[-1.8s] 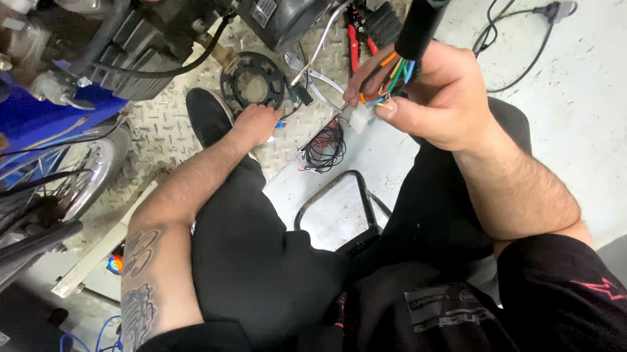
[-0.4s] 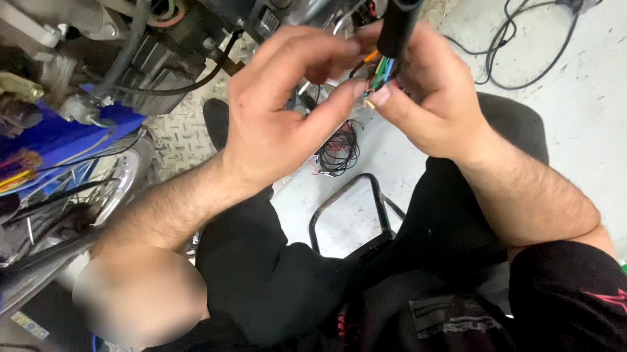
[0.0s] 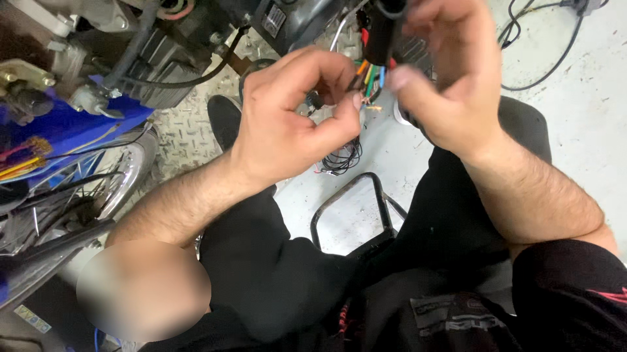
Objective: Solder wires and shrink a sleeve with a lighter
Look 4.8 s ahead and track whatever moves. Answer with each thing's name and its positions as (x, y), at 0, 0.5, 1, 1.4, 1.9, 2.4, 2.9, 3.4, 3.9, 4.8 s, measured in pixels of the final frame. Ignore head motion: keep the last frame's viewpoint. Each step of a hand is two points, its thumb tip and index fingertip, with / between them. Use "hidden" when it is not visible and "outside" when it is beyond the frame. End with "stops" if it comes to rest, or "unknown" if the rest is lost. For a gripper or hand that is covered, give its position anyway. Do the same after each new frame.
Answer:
black-sleeved wiring harness with coloured wires and white connectors: (372, 70) (370, 65) (368, 57) (369, 55) (366, 54) (363, 55) (363, 52) (370, 52) (364, 59) (358, 66)
left hand: (355, 97)/(349, 95) (351, 96)/(349, 72) (351, 90)/(345, 46) (354, 100)/(343, 40) (344, 96)/(332, 65) (337, 86)/(342, 64) (333, 76)/(333, 48) (347, 105)/(346, 65) (334, 104)/(332, 66) (323, 112)/(328, 75)
right hand: (385, 81)/(416, 29) (367, 83)/(379, 77) (385, 71)/(379, 65) (391, 67)/(374, 64) (388, 67)/(371, 58) (366, 100)/(371, 65) (371, 96)/(362, 68) (352, 93)/(375, 66) (363, 88)/(374, 82) (362, 94)/(364, 93)

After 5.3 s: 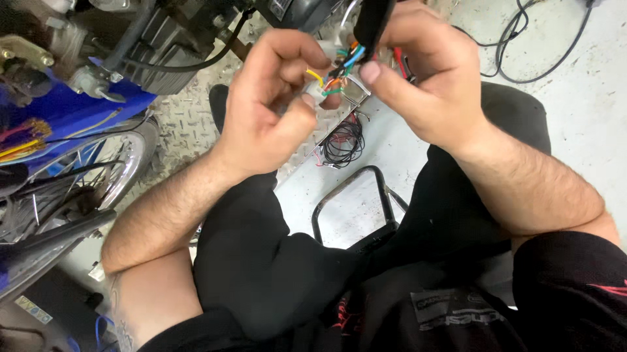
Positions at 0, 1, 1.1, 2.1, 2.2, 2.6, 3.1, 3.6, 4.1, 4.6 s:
black-sleeved wiring harness with coloured wires and white connectors: (351, 57) (350, 53) (350, 53) (350, 53) (349, 52) (353, 47) (355, 44) (355, 41) (365, 40) (358, 39)
left hand: (308, 97)/(319, 64) (321, 88)/(311, 43) (319, 84)/(310, 41) (320, 70)/(311, 44) (323, 72)/(310, 44) (328, 86)/(314, 46) (330, 84)/(315, 56) (333, 84)/(321, 60) (343, 94)/(327, 69) (325, 78)/(305, 62)
right hand: (367, 66)/(381, 33) (363, 90)/(357, 76) (370, 84)/(356, 78) (362, 114)/(366, 87) (362, 113)/(370, 86) (355, 104)/(381, 75) (371, 68)/(412, 15) (360, 63)/(357, 61) (354, 72)/(365, 62) (353, 78)/(368, 76)

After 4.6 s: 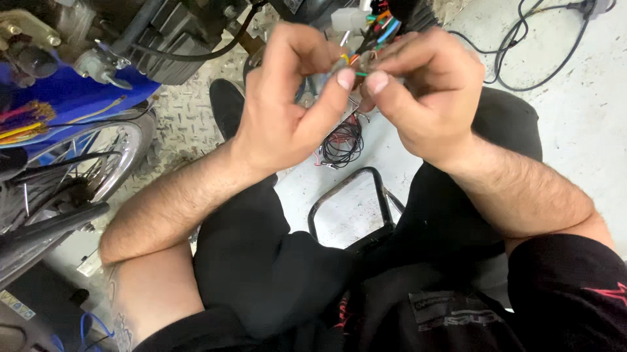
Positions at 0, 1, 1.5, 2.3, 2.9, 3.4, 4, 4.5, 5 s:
black-sleeved wiring harness with coloured wires and white connectors: (376, 35) (370, 46) (366, 52) (365, 48) (364, 45) (346, 43) (360, 44) (365, 44) (369, 48)
left hand: (342, 73)/(322, 56) (337, 92)/(319, 75) (337, 94)/(315, 78) (331, 93)/(307, 77) (332, 86)/(307, 73) (322, 91)/(306, 63) (329, 91)/(338, 58) (339, 93)/(345, 65) (334, 86)/(339, 59)
right hand: (368, 74)/(383, 74) (357, 74)/(369, 74) (357, 90)/(370, 82) (374, 96)/(392, 93) (361, 78)/(371, 100) (371, 58)/(358, 47) (361, 50)/(373, 58) (363, 66)/(373, 60) (371, 66)/(382, 69)

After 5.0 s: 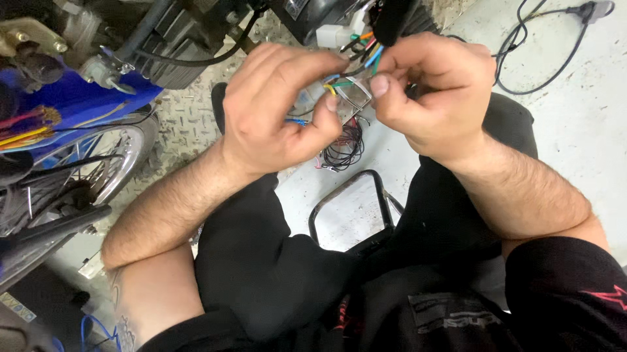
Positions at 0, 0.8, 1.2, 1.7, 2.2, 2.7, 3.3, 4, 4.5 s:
black-sleeved wiring harness with coloured wires and white connectors: (370, 53) (372, 47) (374, 52) (367, 50) (360, 53) (365, 65) (367, 40) (361, 41) (350, 43)
left hand: (337, 90)/(341, 64) (330, 47)/(314, 47) (359, 68)/(352, 54) (347, 64)/(335, 54) (339, 72)/(330, 70) (343, 92)/(339, 80) (334, 47)/(336, 26) (347, 85)/(344, 69) (336, 69)/(328, 74)
right hand: (372, 71)/(383, 73) (376, 82)/(383, 83) (375, 88)/(381, 88) (379, 87)/(411, 48) (375, 53)/(405, 56) (370, 50)/(356, 65) (379, 59)/(378, 70) (371, 43)/(368, 51) (362, 64)/(358, 47)

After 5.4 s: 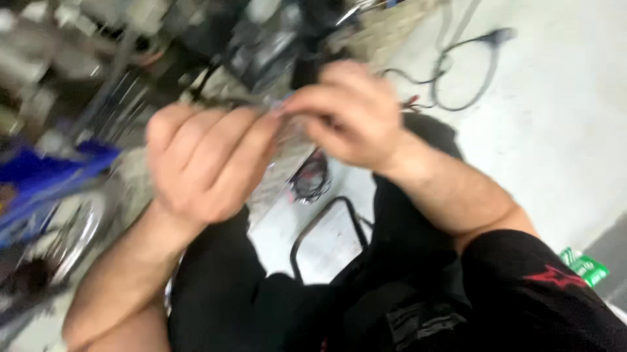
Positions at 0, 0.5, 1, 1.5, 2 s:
black-sleeved wiring harness with coloured wires and white connectors: (284, 100) (258, 106) (266, 90) (276, 88) (297, 71)
left hand: (280, 145)/(277, 124) (236, 120)/(243, 127) (253, 108)/(246, 111) (264, 109)/(259, 108) (266, 110)/(256, 109)
right hand: (300, 105)/(287, 99) (280, 126)/(269, 107) (282, 117)/(270, 97) (285, 106)/(270, 103) (320, 65)/(312, 72)

